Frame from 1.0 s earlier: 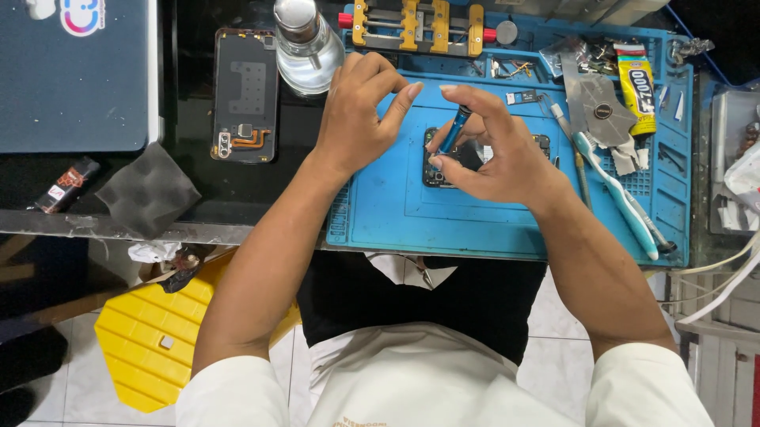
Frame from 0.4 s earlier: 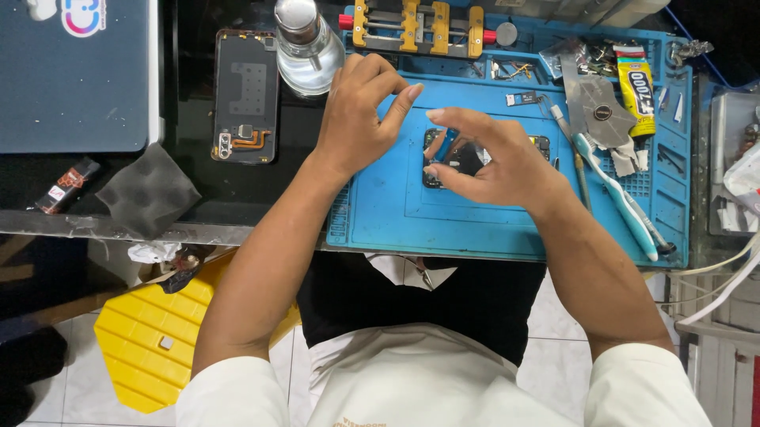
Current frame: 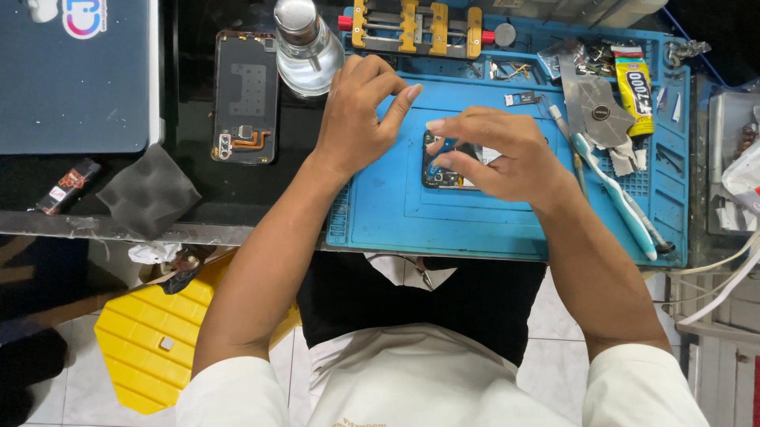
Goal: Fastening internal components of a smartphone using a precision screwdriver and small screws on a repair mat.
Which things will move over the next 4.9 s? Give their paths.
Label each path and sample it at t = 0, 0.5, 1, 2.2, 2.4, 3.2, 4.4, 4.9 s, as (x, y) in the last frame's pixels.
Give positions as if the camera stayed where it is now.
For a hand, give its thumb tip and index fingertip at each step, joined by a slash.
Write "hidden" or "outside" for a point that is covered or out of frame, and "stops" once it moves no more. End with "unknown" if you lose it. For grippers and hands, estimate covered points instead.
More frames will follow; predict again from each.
right hand: (437, 159)/(431, 130) (436, 158)/(436, 138) (443, 158)/(437, 128) (444, 153)/(437, 137) (440, 164)/(438, 138) (430, 180)/(429, 131) (432, 175)/(436, 129) (426, 178)/(436, 137)

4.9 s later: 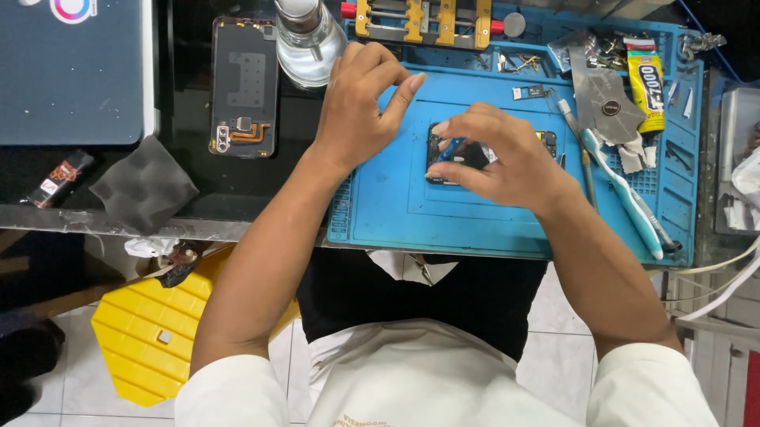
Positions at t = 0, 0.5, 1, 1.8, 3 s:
blue precision screwdriver: (450, 148) (450, 150) (447, 154) (569, 54) (609, 44)
left hand: (418, 79)/(405, 91) (419, 80)/(405, 90) (419, 80)/(404, 90) (428, 196)/(447, 115) (430, 199)/(437, 123)
right hand: (431, 174)/(442, 132) (431, 174)/(442, 139) (435, 172)/(435, 144) (540, 61)/outside (574, 45)/outside

